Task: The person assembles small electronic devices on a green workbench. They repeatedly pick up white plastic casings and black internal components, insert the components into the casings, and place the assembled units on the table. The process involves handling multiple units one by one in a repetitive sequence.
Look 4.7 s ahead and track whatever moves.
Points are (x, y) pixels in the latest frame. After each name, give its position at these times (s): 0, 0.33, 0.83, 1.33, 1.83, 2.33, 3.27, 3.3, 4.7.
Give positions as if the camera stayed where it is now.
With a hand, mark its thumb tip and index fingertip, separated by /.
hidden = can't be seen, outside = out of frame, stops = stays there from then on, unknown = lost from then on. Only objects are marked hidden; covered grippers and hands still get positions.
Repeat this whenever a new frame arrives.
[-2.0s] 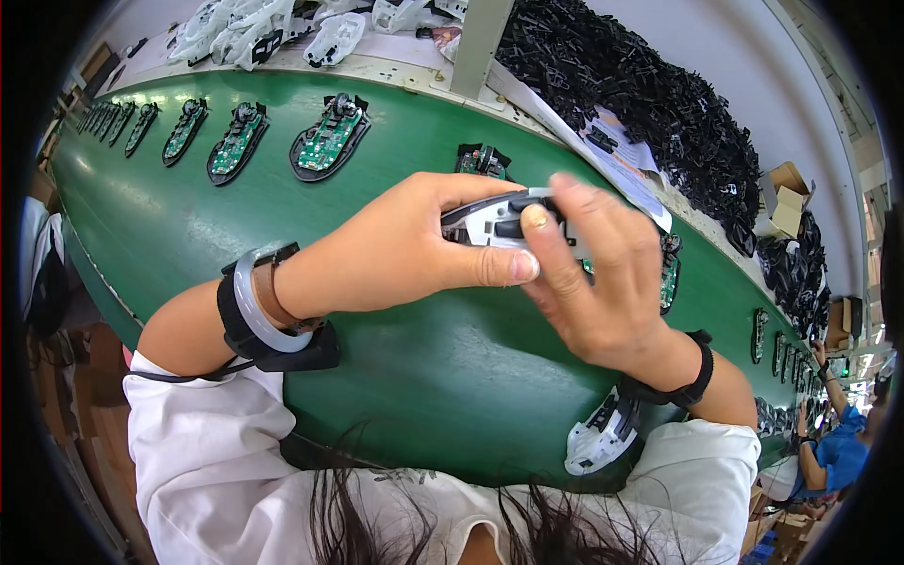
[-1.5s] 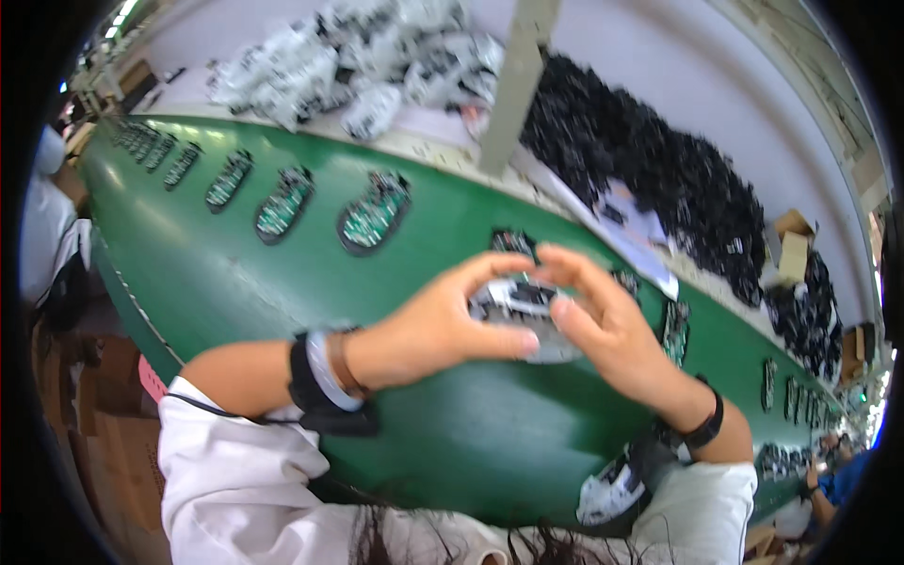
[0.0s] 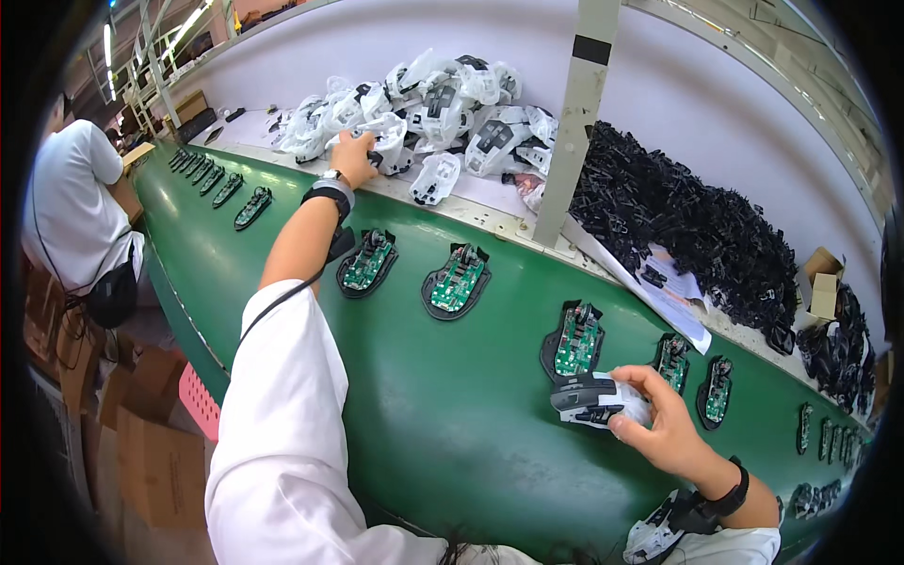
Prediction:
white mouse casing with dark top: (600, 401) (612, 407) (617, 412) (617, 417) (597, 467) (601, 495) stops
white mouse casing with dark top: (376, 138) (373, 143) (371, 125) (462, 136) (467, 149) (453, 181) (479, 361) (492, 354) (540, 352)
small black plastic insert: hidden hidden hidden hidden hidden hidden (704, 292) (709, 291) (540, 352)
left hand: (370, 173)/(369, 146) (358, 175)/(354, 150) (356, 163)/(364, 132) (444, 187)/(471, 172) (472, 198)/(481, 190) (420, 182)/(424, 177) (476, 347)/(512, 335) (486, 347)/(524, 339) (524, 365)/(547, 320)
right hand: (612, 425)/(615, 381) (622, 430)/(626, 386) (627, 436)/(631, 392) (631, 440)/(635, 397) (585, 514)/(608, 450) (728, 331)/(732, 309) (711, 303)/(703, 285) (712, 300)/(704, 282) (577, 382)/(585, 314)

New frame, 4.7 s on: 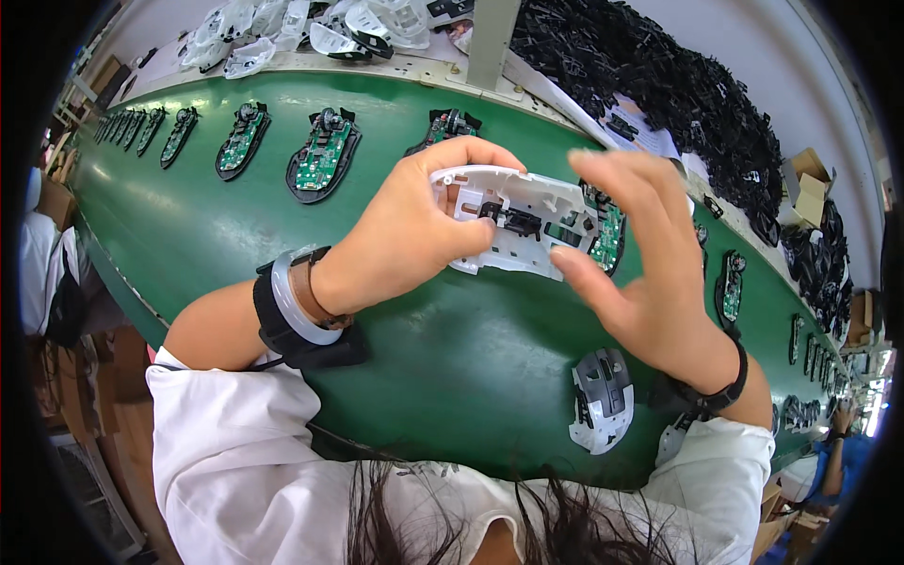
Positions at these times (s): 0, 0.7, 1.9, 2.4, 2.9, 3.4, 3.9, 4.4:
white mouse casing with dark top: (511, 219) (505, 238) (456, 248) (486, 215) (505, 262) (528, 295) (505, 269) (517, 270)
small black plastic insert: (511, 219) (506, 241) (455, 245) hidden hidden hidden hidden hidden
left hand: (492, 238)/(516, 178) (480, 246)/(518, 191) (438, 250)/(472, 195) (461, 201)/(501, 184) (492, 312)/(506, 235) (508, 340)/(531, 247) (481, 295)/(496, 244) (502, 324)/(521, 231)
right hand: (564, 257)/(572, 166) (539, 296)/(569, 185) (623, 245)/(620, 206) (703, 178)/(701, 165) (609, 140)/(613, 120) (604, 70)/(598, 53) (640, 118)/(638, 103) (657, 111)/(656, 98)

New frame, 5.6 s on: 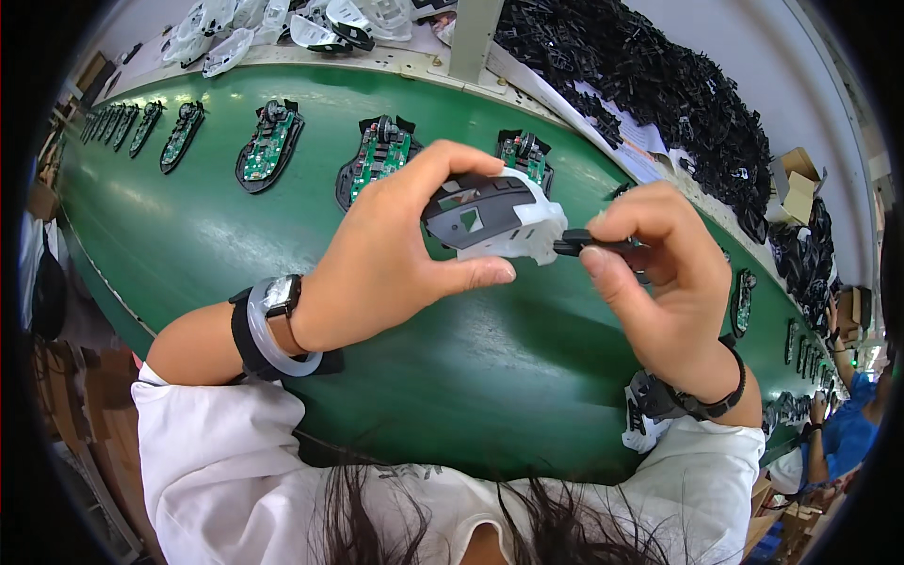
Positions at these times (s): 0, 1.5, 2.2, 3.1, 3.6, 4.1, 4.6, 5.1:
white mouse casing with dark top: (494, 216) (604, 388) (623, 404) stops
white mouse casing with dark top: (314, 34) (314, 34) (318, 42) (223, 36) (336, 38) (422, 154) (467, 185) (468, 242)
small black plastic insert: hidden hidden hidden hidden (691, 163) (677, 174) (576, 207) (483, 244)
left hand: (502, 281)/(494, 170) (474, 255)/(505, 173) (306, 49)/(316, 29) (209, 38)/(226, 15) (262, 98)/(301, 61) (341, 183)/(370, 108) (429, 203)/(416, 123) (476, 267)/(490, 193)
right hand: (580, 273)/(584, 232) (606, 420)/(631, 334) (609, 370)/(637, 267) (611, 378)/(608, 332) (699, 167)/(697, 147) (669, 175)/(667, 160) (616, 226)/(614, 188) (529, 263)/(524, 242)

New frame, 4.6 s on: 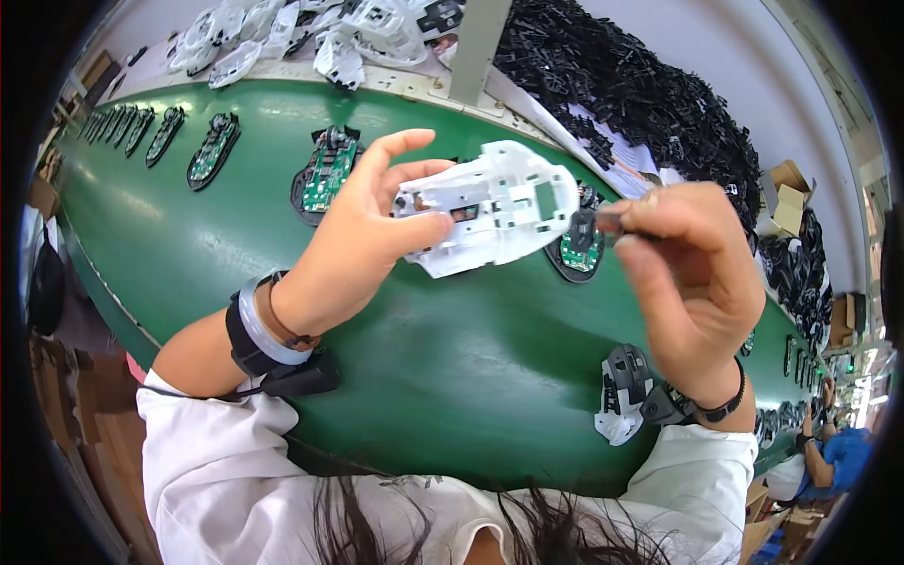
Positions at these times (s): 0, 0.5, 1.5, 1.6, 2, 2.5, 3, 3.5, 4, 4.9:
white mouse casing with dark top: (484, 208) (473, 260) (452, 241) (449, 243) (459, 249) (455, 244) (479, 248) (479, 245) (455, 233) (402, 183)
small black plastic insert: (590, 226) (511, 258) (480, 246) (475, 247) (482, 252) (469, 250) hidden hidden hidden (435, 196)
left hand: (452, 223)/(436, 148) (498, 282)/(505, 215) (474, 260)/(482, 185) (467, 264)/(480, 187) (459, 261)/(491, 195) (466, 269)/(494, 211) (463, 272)/(496, 226) (462, 270)/(493, 229) (453, 258)/(487, 220) (411, 208)/(427, 132)
right hand: (624, 242)/(624, 210) (550, 276)/(550, 256) (515, 263)/(495, 221) (508, 266)/(482, 222) (536, 286)/(554, 206) (502, 304)/(473, 272) (483, 302)/(464, 271) (474, 309)/(449, 261) (467, 302)/(451, 251) (543, 93)/(538, 63)

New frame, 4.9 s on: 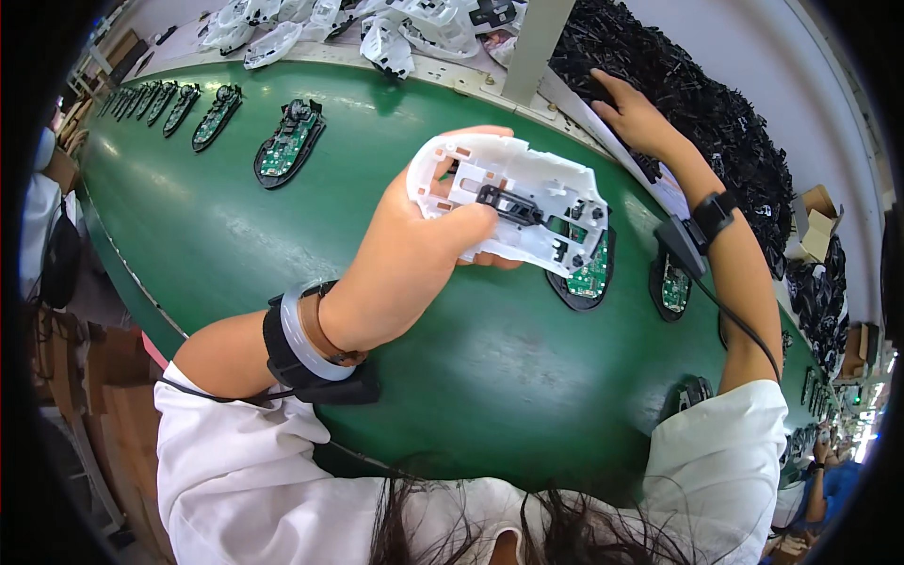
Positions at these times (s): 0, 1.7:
white mouse casing with dark top: (508, 202) (523, 248)
small black plastic insert: (511, 206) (526, 248)
left hand: (490, 217)/(504, 140) (509, 261)/(538, 182)
right hand: (597, 103)/(593, 72) (553, 266)/(567, 214)

